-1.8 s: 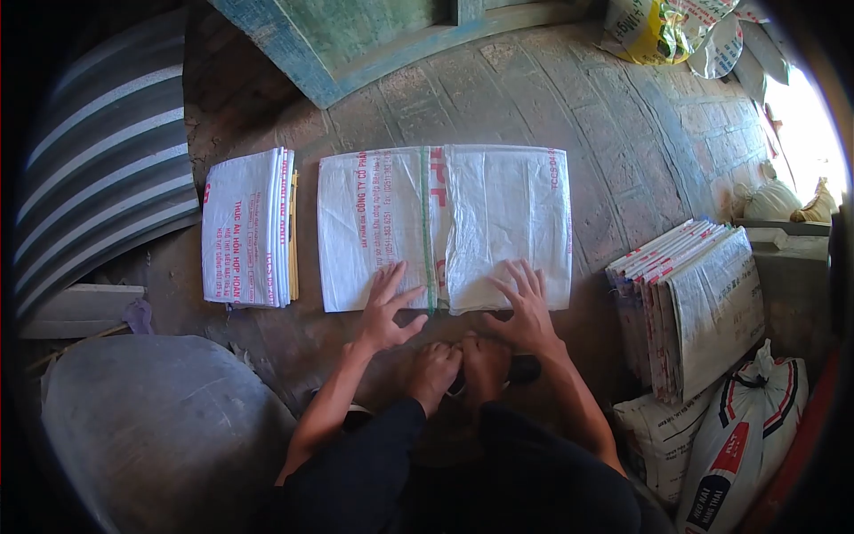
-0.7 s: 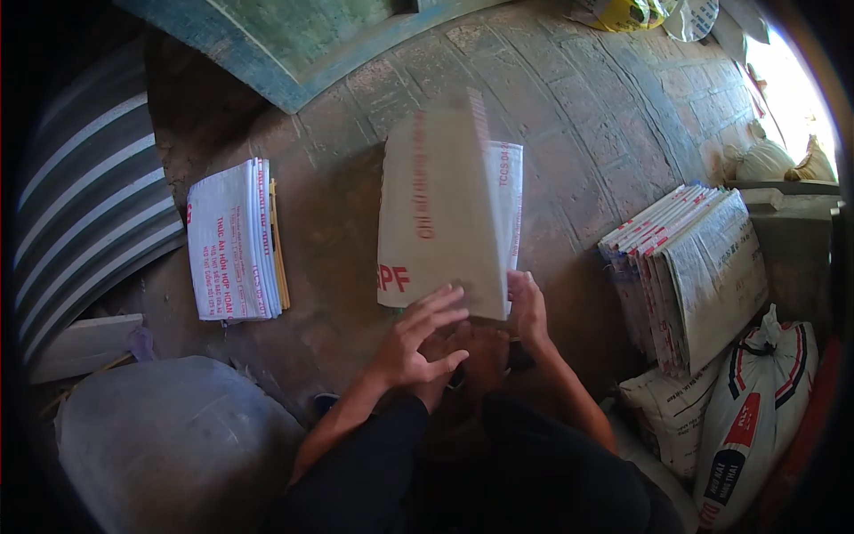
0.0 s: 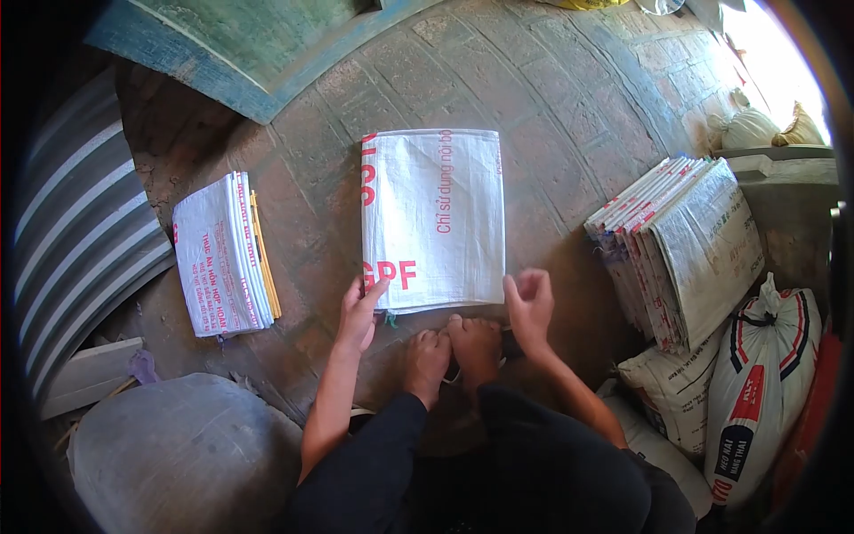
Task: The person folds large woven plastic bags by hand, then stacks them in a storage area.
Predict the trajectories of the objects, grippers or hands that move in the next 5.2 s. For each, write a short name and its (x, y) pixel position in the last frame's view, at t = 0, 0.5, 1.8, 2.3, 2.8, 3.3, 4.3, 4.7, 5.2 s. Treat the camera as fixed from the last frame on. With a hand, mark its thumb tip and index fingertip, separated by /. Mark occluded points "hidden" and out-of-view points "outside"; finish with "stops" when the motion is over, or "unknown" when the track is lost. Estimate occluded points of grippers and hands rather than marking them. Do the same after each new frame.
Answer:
white woven bag with red GPF print and green seam: (434, 220) (504, 214) (711, 250) (707, 249) (707, 249) (707, 249) (702, 239) (689, 219) (705, 216)
stack of folded woven bags: (640, 251) (640, 251) (640, 251) (640, 251) (640, 251) (644, 235) (634, 225) (618, 217) (640, 225)
left hand: (383, 280)/(384, 271) (458, 337)/(466, 324) (421, 318)/(429, 311) (369, 312)/(374, 303) (558, 253)/(561, 244) (603, 213)/(593, 208) (594, 202)/(583, 209) (583, 170)/(571, 174) (678, 167)/(658, 156)
right hand: (503, 280)/(513, 270) (542, 252)/(536, 243) (692, 292)/(682, 280) (665, 334)/(653, 322) (629, 323)/(648, 318) (623, 312)/(636, 311) (623, 301)/(631, 303) (619, 305)/(627, 303) (721, 303)/(705, 279)

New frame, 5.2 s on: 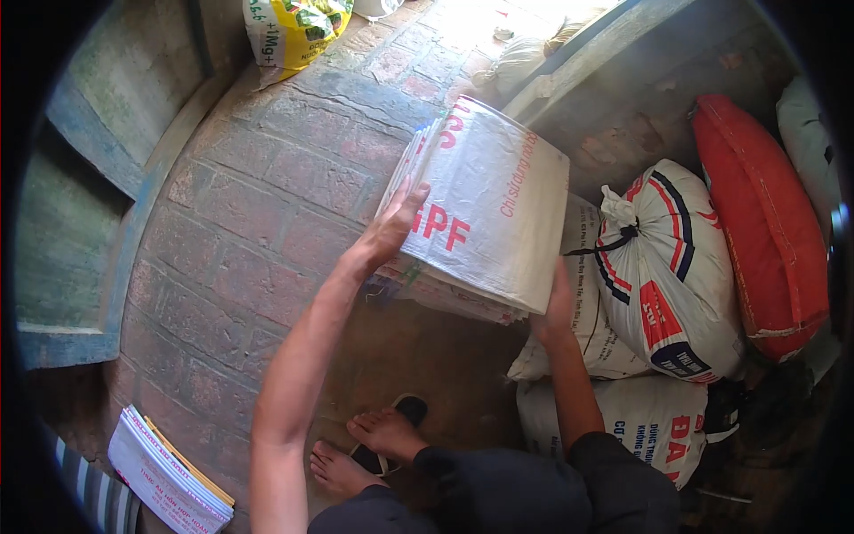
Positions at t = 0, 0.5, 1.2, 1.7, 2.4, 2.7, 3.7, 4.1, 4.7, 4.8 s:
white woven bag with red text and blue seam: (163, 475) (163, 475) (163, 482) (163, 479) (240, 388) (243, 388) (250, 407) stops
stack of folded woven bags: (434, 254) (420, 282) stops
left hand: (422, 187)/(410, 180) (383, 240)/(360, 212) (206, 508)/(200, 509) (208, 507)/(203, 508) (210, 505)/(200, 499) (252, 501)/(226, 498) (341, 462)/(330, 454) (339, 462)/(326, 455) outside outside
right hand: (564, 259)/(534, 248) (547, 265)/(580, 245) (331, 478)/(315, 473) (321, 468)/(305, 460) (330, 380)/(327, 338) (342, 394)/(322, 366) (348, 325)/(347, 312) (373, 286)/(370, 264) (379, 332)/(372, 301) (357, 367)/(354, 336)

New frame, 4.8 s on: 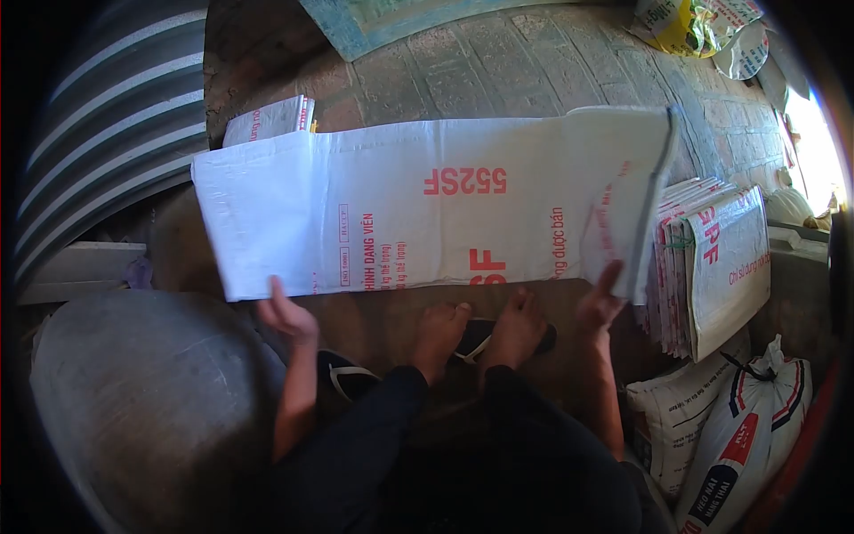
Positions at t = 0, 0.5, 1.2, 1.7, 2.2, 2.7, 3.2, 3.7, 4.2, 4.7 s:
white woven bag with red text and blue seam: (440, 203) (444, 204) (438, 185) (478, 177) (485, 190) (494, 194) (573, 217) (777, 271) (738, 269) (733, 272)
white woven bag with red 552SF print: (262, 120) (262, 120) (262, 120) (262, 120) (262, 120) (262, 120) (262, 120) (262, 120) (262, 120) (249, 180)
left hand: (290, 278)/(275, 267) (361, 281)/(347, 264) (292, 219)/(283, 212) (490, 294)/(499, 269) (420, 242)/(402, 221) (430, 243)/(432, 233) (506, 308)/(506, 281) (482, 319)/(489, 304) (463, 303)/(470, 292) (289, 232)/(277, 232)
right hand: (602, 263)/(613, 243) (482, 293)/(481, 254) (466, 272)/(464, 244) (567, 239)/(526, 222) (535, 261)/(546, 243) (566, 254)/(559, 236) (605, 244)/(599, 225) (750, 330)/(745, 305) (709, 302)/(703, 286) (631, 264)/(628, 248)

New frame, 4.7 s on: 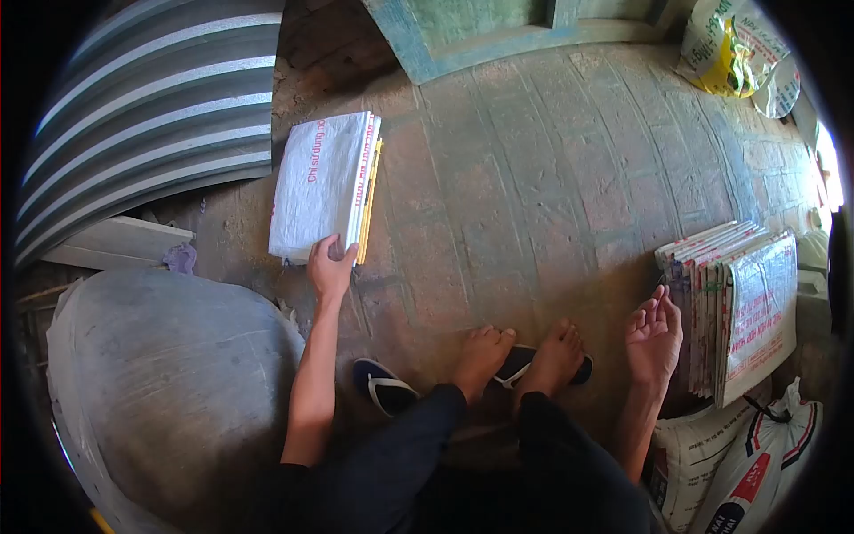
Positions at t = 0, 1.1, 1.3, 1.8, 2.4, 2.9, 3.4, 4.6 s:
white woven bag with red 552SF print: (318, 187) (509, 236) (503, 228) (500, 229) (515, 228) (489, 228) (485, 226) (504, 231)
left hand: (349, 242)/(336, 241) (359, 271)/(354, 259) (385, 291)/(359, 278) (450, 288)/(436, 267) (464, 313)/(455, 300) (506, 340)/(505, 337) (398, 270)/(385, 254) (382, 283)/(374, 275)
right hand: (668, 302)/(667, 288) (590, 296)/(629, 294) (569, 305)/(627, 287) (511, 296)/(541, 258) (705, 292)/(711, 291) (654, 281)/(669, 271) (525, 307)/(525, 270) (633, 514)/(573, 530)

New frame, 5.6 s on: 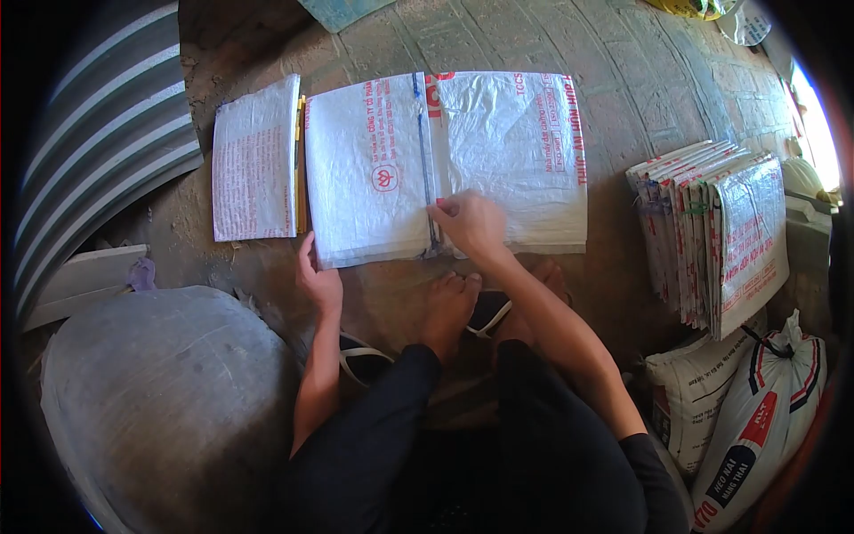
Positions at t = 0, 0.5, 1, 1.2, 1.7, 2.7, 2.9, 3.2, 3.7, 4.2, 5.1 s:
white woven bag with red 552SF print: (440, 164) (444, 165) (433, 168) (432, 167) (440, 160) (432, 164) (433, 163) (426, 166) (422, 170) (436, 169) (458, 156)
left hand: (325, 250)/(311, 233) (323, 253)/(316, 231) (358, 251)/(331, 217) (345, 215)/(323, 187) (370, 177)/(348, 149) (347, 155)/(323, 127) (350, 149)/(323, 121) (357, 181)/(323, 152) (370, 259)/(343, 234) (336, 242)/(318, 231) (431, 204)/(397, 168)
right hand: (432, 211)/(447, 213) (429, 216)/(441, 218) (430, 216)/(444, 216) (432, 211)/(445, 213) (452, 201)/(455, 210) (431, 215)/(444, 208) (432, 215)/(446, 194) (433, 216)/(445, 188) (434, 220)/(441, 191) (437, 222)/(439, 203) (440, 267)/(442, 231)

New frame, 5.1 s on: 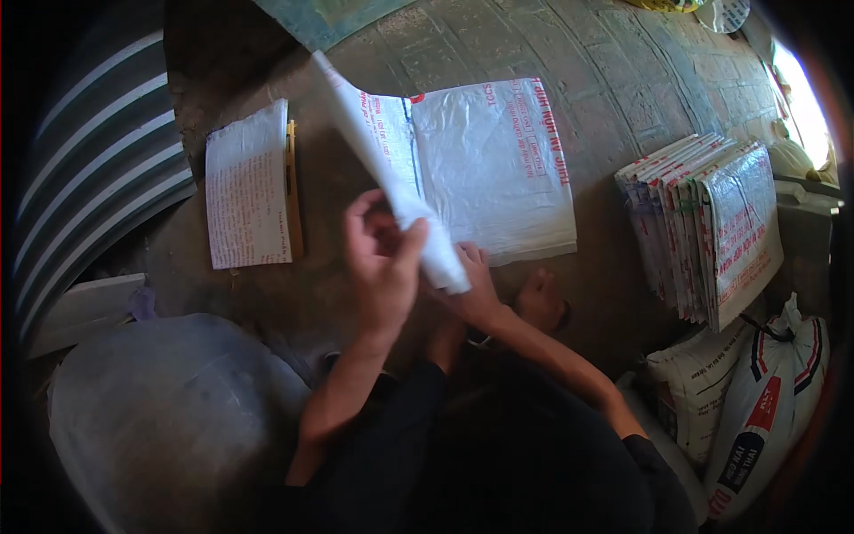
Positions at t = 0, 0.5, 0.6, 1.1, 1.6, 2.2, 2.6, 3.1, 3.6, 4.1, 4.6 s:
white woven bag with red 552SF print: (447, 180) (498, 168) (497, 169) (507, 183) (738, 171) (757, 238) stops
white woven bag with fine print and red band: (248, 188) (248, 188) (248, 188) (248, 188) (248, 188) (248, 188) (248, 188) (248, 188) (245, 191) (408, 198) (429, 204)
left hand: (425, 227)/(389, 193) (448, 242)/(429, 222) (437, 231)/(421, 218) (462, 227)/(448, 210) (513, 320)/(519, 303) (501, 308)/(509, 292) (499, 305)/(508, 291) (290, 246)/(263, 239) (276, 246)/(274, 242) (453, 272)/(467, 272) (278, 291)/(267, 286)
right hand: (437, 285)/(436, 249) (465, 251)/(461, 252) (467, 250)/(462, 252) (518, 238)/(507, 236) (741, 278)/(741, 262) (725, 274)/(719, 268) (729, 276)/(721, 270) (562, 259)/(555, 241) (524, 269)/(515, 255) (482, 285)/(514, 240) (569, 244)/(583, 220)

